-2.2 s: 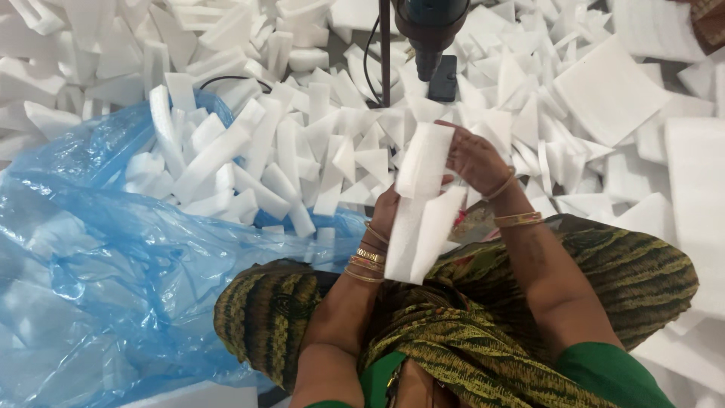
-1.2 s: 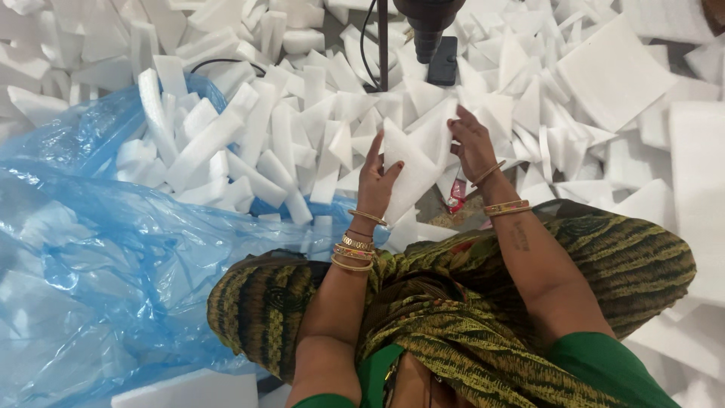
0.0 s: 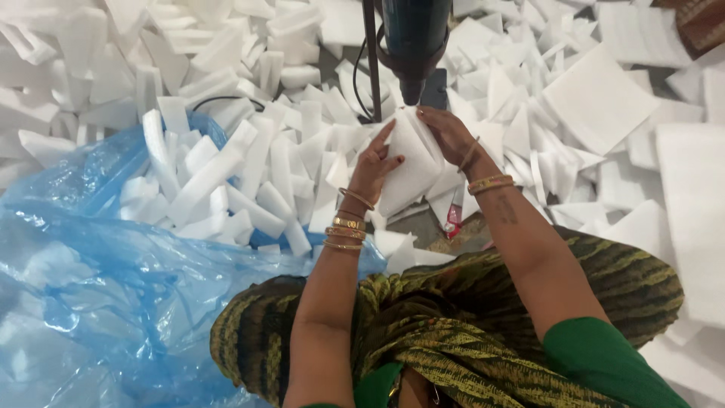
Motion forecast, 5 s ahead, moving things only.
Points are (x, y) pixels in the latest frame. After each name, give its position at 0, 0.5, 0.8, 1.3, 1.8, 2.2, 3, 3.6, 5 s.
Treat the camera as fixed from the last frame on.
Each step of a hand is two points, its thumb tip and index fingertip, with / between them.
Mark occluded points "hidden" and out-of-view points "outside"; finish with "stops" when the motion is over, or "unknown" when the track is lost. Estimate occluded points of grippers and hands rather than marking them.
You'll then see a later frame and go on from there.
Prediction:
white foam corner piece: (409, 161) (409, 144) (422, 181) (429, 212) (429, 211) (410, 191) (412, 190) (420, 198) (410, 167)
left hand: (403, 160)/(394, 122) (402, 138)/(393, 99) (414, 181)/(403, 144) (424, 211)/(414, 173) (423, 212)/(416, 170) (406, 195)/(389, 156) (402, 194)/(392, 158) (413, 201)/(408, 168) (403, 166)/(397, 136)
right hand: (421, 112)/(406, 112) (421, 94)/(407, 92) (422, 135)/(401, 125) (430, 166)/(410, 156) (431, 163)/(411, 152) (425, 187)/(415, 161) (439, 156)/(428, 147) (435, 166)/(424, 158) (418, 137)/(403, 116)

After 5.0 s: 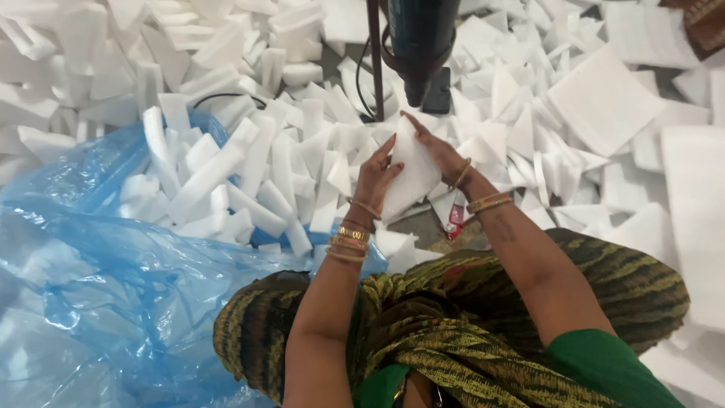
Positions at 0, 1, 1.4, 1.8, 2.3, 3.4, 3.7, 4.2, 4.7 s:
white foam corner piece: (410, 168) (414, 206) (416, 207) (413, 196) (411, 171) hidden hidden hidden hidden
long white foam strip: (326, 204) (326, 204) (326, 204) (326, 204) (326, 204) (326, 204) (326, 204) (337, 173) (358, 165)
white foam triangle: hidden hidden hidden hidden hidden (438, 205) (438, 205) (438, 205) (416, 153)
left hand: (403, 167)/(397, 136) (410, 207)/(414, 168) (412, 208)/(417, 170) (395, 185)/(393, 162) (370, 187)/(367, 167) (314, 169)/(314, 158) (325, 204)/(313, 194) (351, 207)/(340, 207) (367, 192)/(351, 160)
right hand: (418, 137)/(404, 116) (429, 180)/(418, 156) (436, 189)/(430, 162) (437, 187)/(437, 160) (451, 179)/(456, 152) (417, 262)/(401, 241) (428, 256)/(418, 240) (443, 207)/(449, 194) (431, 166)/(434, 151)

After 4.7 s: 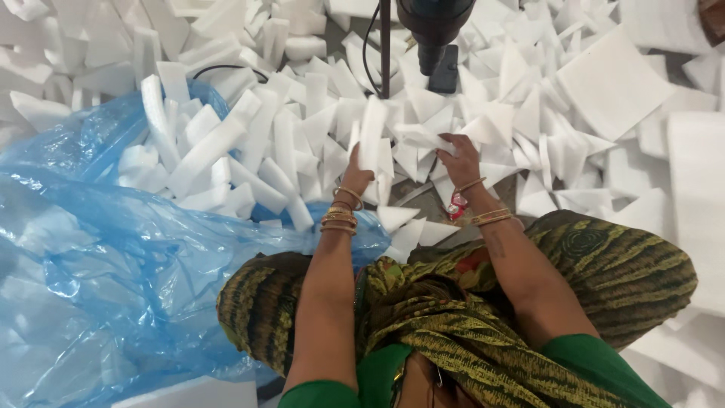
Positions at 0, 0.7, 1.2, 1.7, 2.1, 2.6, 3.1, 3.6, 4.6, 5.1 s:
long white foam strip: (372, 142) (389, 178) (371, 205) (395, 209) (400, 208) (408, 209) (415, 209) (441, 209) (462, 210) (430, 228)
white foam triangle: (424, 136) (401, 158) (395, 168) (429, 135) (416, 169) (421, 168) (423, 168) (431, 158) (447, 158) (430, 172)
left hand: (371, 175)/(356, 143) (370, 162)/(372, 152) (351, 158)/(353, 146) (387, 166)/(378, 144) (391, 169)/(386, 142) (397, 172)/(387, 141) (403, 175)/(390, 142) (406, 160)/(402, 132) (414, 156)/(410, 133) (401, 169)/(396, 146)
right hand: (438, 150)/(441, 136) (417, 175)/(406, 153) (410, 181)/(407, 162) (438, 142)/(436, 128) (419, 161)/(414, 140) (420, 160)/(416, 136) (422, 158)/(418, 135) (432, 148)/(427, 126) (447, 144)/(439, 122) (426, 160)/(420, 136)

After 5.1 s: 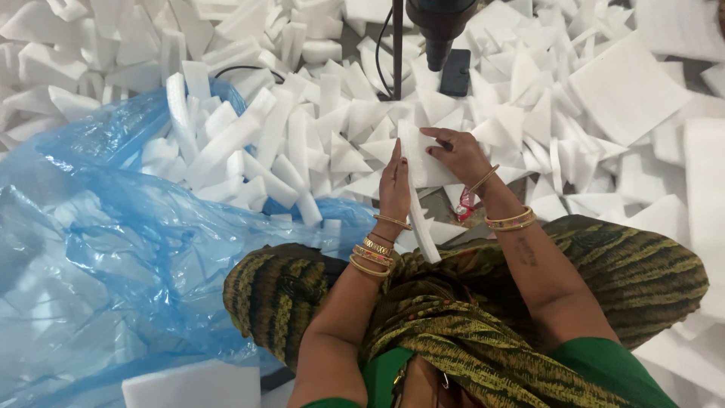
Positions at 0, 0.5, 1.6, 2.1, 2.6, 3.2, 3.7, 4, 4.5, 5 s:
long white foam strip: (415, 195) (401, 182) (361, 158) (367, 153) (386, 162) (427, 194) (429, 189) (431, 187) (434, 184) (438, 174)
white foam triangle: (431, 163) (420, 155) (389, 165) (392, 161) (405, 181) (443, 207) (450, 210) (452, 207) (456, 205) (464, 192)
white foam triangle: hidden hidden hidden hidden (462, 125) (446, 162) (451, 166) (454, 162) (456, 161) (461, 146)
left hand: (404, 161)/(400, 140) (410, 166)/(389, 136) (358, 145)/(340, 132) (365, 138)/(346, 125) (395, 153)/(375, 137) (440, 184)/(425, 153) (431, 174)/(421, 150) (432, 172)/(424, 147) (434, 171)/(429, 146) (436, 155)/(432, 133)
right hand: (428, 152)/(423, 130) (430, 157)/(427, 140) (409, 175)/(406, 171) (410, 158)/(412, 161) (487, 117)/(498, 103) (457, 155)/(458, 140) (458, 156)/(454, 141) (459, 151)/(457, 135) (461, 151)/(456, 134) (462, 158)/(454, 121)

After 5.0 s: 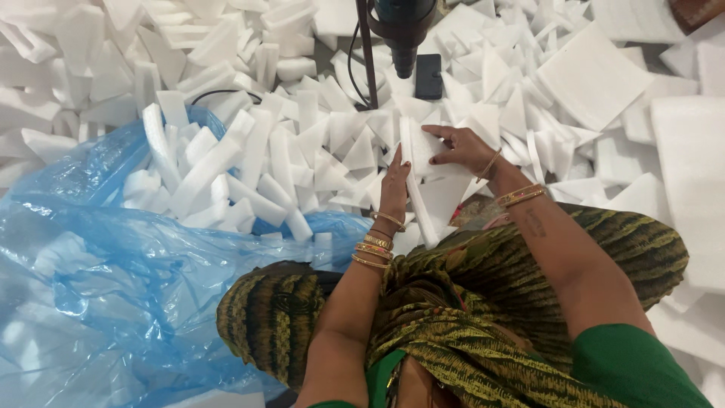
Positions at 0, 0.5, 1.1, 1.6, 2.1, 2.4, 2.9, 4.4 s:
long white foam strip: (412, 184) (414, 136) (410, 191) (409, 201) (408, 213) (419, 182) (427, 192) (404, 149)
white foam triangle: (439, 198) (443, 145) (438, 203) (435, 215) (423, 219) (399, 176) (410, 189) (386, 141)
white foam triangle: (432, 154) (436, 102) (429, 160) (429, 171) (396, 165) (428, 133) (425, 147) (407, 113)
left hand: (408, 165)/(403, 144) (402, 99)/(400, 86) (409, 172)/(395, 146) (412, 187)/(397, 159) (392, 186)/(425, 174) (376, 175)/(392, 169) (407, 189)/(389, 152) (380, 135)/(371, 97)
right hand: (434, 165)/(423, 130) (433, 94)/(418, 70) (427, 163)/(416, 130) (429, 170)/(418, 139) (444, 153)/(421, 140) (457, 129)/(444, 111) (439, 134)/(432, 120) (397, 93)/(384, 89)

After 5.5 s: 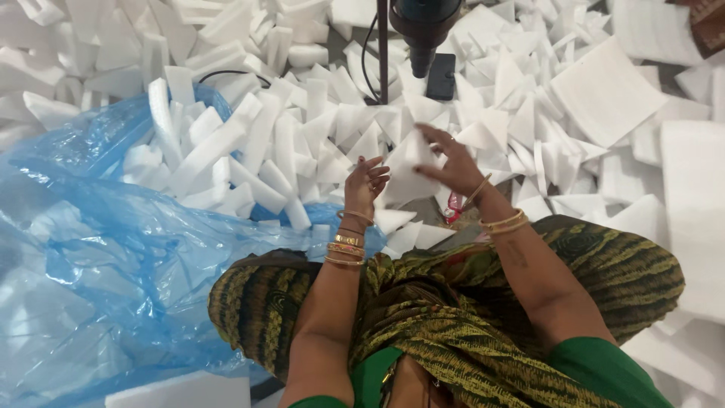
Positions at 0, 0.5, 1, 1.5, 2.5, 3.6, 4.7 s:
white foam triangle: (403, 178) (388, 177) (408, 187) (409, 181) (403, 164) (398, 177) (400, 162)
left hand: (361, 155)/(381, 157) (382, 167)/(375, 141) (407, 179)/(397, 149) (407, 172)/(400, 142) (393, 146)/(395, 127) (358, 159)/(361, 153) (364, 158)/(381, 165)
right hand: (414, 169)/(416, 127) (418, 153)/(420, 128) (426, 154)/(415, 144) (430, 148)/(417, 141) (420, 127)/(408, 114) (424, 150)/(421, 131) (424, 127)/(425, 110)

